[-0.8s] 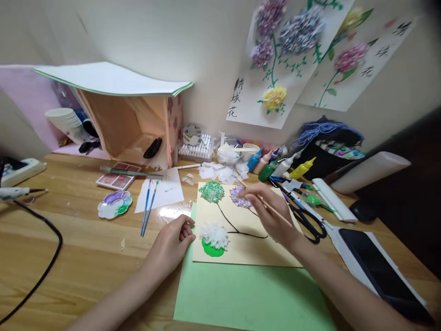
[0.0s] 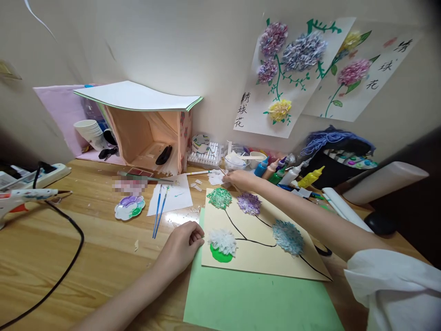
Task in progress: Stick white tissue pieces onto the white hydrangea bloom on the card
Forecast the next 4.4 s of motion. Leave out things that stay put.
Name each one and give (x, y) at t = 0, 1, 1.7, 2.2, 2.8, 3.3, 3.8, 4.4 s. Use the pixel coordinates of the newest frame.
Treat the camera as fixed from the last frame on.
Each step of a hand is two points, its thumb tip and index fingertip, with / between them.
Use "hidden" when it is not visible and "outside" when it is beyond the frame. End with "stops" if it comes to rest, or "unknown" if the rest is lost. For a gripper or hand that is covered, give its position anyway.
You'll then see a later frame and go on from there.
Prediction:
pointed wooden craft stick: (229, 178) hidden (238, 191) (247, 190) (246, 254) (248, 253) (246, 254) (258, 277)
pile of white tissue scraps: (217, 177) hidden (200, 180) stops
small white tissue piece: hidden hidden hidden (230, 199) (224, 257) (224, 255) (223, 254) (221, 250)
left hand: (202, 240)/(204, 240) (200, 242)/(204, 241) (202, 240)/(204, 240) (203, 235)/(203, 235) (222, 258)/(221, 263) (221, 259)/(217, 254) (216, 256)/(215, 259) (214, 254)/(213, 257)

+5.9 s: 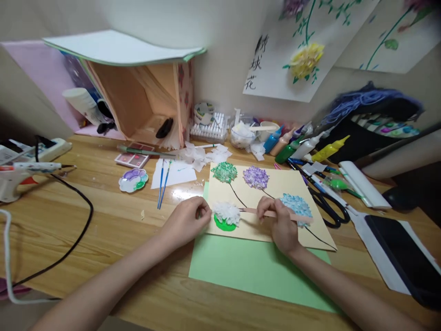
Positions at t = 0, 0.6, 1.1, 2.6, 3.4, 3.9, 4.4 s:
pointed wooden craft stick: (276, 215) (279, 220) (281, 223) (257, 242) (259, 219) (251, 246) (253, 234)
small white tissue piece: hidden (190, 160) (226, 203) (228, 217) (226, 221) (225, 221) hidden
left hand: (207, 208)/(207, 213) (190, 162)/(189, 166) (225, 201)/(221, 207) (223, 215)/(218, 217) (212, 210)/(208, 209) stops
right hand: (279, 199)/(262, 220) (279, 204)/(260, 223) (285, 207)/(264, 223) (250, 240)/(242, 245) (245, 203)/(244, 228) (233, 237)/(236, 247) (237, 228)/(238, 240)

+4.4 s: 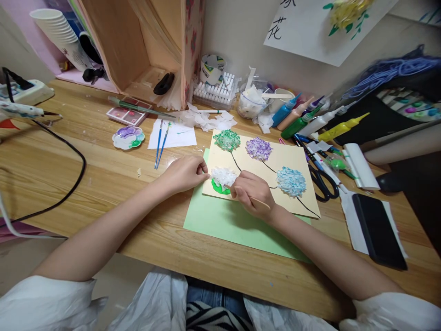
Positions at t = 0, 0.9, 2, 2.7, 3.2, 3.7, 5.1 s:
pointed wooden craft stick: (249, 196) (242, 168) (267, 192) (267, 192) (275, 196) (264, 200) (252, 174)
small white tissue piece: hidden hidden hidden (202, 107) (222, 184) (219, 191) (221, 181)
left hand: (209, 175)/(205, 175) (209, 175)/(205, 175) (195, 121)/(196, 121) (197, 101)/(195, 107) (219, 178)/(213, 182) (215, 184)/(213, 187) (207, 175)/(204, 178)
right hand: (234, 189)/(233, 201) (229, 156)/(231, 182) (268, 173)/(256, 199) (270, 173)/(256, 199) (282, 179)/(262, 204) (260, 190)/(245, 208) (244, 157)/(239, 184)

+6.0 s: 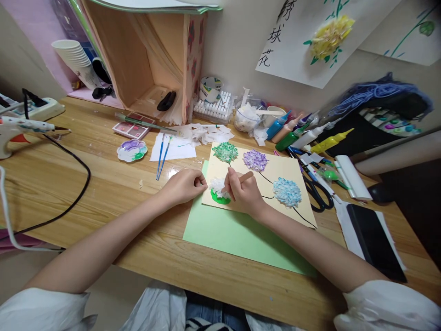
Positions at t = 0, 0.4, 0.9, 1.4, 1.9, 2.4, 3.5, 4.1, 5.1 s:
pointed wooden craft stick: (239, 181) (247, 194) (264, 210) (265, 212) (265, 211) (267, 210) (232, 191) (242, 185) (233, 182)
small white tissue piece: hidden hidden hidden hidden (193, 141) (209, 168) (212, 185) stops
left hand: (207, 186)/(204, 189) (206, 186)/(204, 188) (201, 165)/(199, 170) (189, 135)/(188, 139) (193, 141)/(187, 142) (206, 169)/(202, 173) (209, 180)/(203, 187) (207, 181)/(204, 187) (207, 186)/(206, 188)
right hand: (228, 170)/(230, 195) (237, 181)/(235, 204) (261, 194)/(247, 214) (263, 198)/(248, 217) (264, 198)/(247, 216) (267, 196)/(250, 215) (220, 181)/(223, 200) (231, 172)/(231, 196) (221, 171)/(227, 195)

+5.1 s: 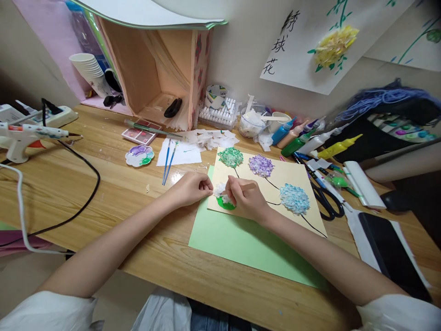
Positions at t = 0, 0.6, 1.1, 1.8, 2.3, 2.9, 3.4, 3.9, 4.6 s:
pointed wooden craft stick: (240, 188) (269, 208) (267, 222) (267, 222) (269, 226) (243, 215) (245, 209) (245, 217) (244, 209)
small white tissue piece: hidden hidden hidden hidden (212, 184) (215, 206) (216, 200) (222, 193) (221, 192)
left hand: (212, 192)/(212, 193) (210, 186)/(209, 188) (196, 147)/(194, 146) (194, 147)/(193, 150) (211, 180)/(204, 182) (210, 201)/(213, 200) (213, 194)/(216, 191) (213, 191)/(217, 188) (214, 186)/(215, 186)
right hand: (228, 177)/(233, 201) (260, 194)/(253, 215) (262, 210)/(253, 227) (263, 210)/(254, 228) (263, 214)/(251, 228) (234, 207)/(229, 217) (242, 204)/(233, 215) (234, 208)/(228, 217) (235, 198)/(230, 213)

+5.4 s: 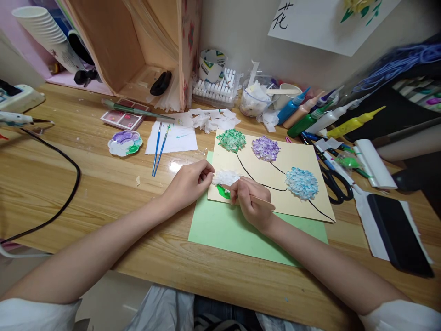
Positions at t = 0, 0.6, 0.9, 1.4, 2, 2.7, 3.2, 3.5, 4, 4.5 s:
pointed wooden craft stick: (248, 197) (259, 208) (259, 210) (258, 211) (258, 212) (268, 210) (258, 211) (254, 205) (251, 200) (254, 206)
small white tissue piece: hidden hidden hidden (182, 109) (196, 112) (219, 179) (218, 189) (220, 188) (223, 184) (223, 183)
left hand: (211, 175)/(214, 176) (192, 148)/(193, 148) (193, 131)/(188, 126) (180, 105)/(179, 110) (188, 114)/(185, 118) (218, 174)/(216, 175) (214, 185)/(213, 187) (215, 184)/(214, 186) (216, 183)/(215, 186) (218, 181)/(217, 183)
right hand: (240, 183)/(233, 201) (251, 196)/(240, 213) (251, 198)/(239, 213) (250, 201)/(239, 214) (251, 202)/(240, 217) (272, 197)/(252, 212) (251, 201)/(242, 217) (245, 195)/(238, 211) (240, 190)/(237, 207) (248, 195)/(240, 211)

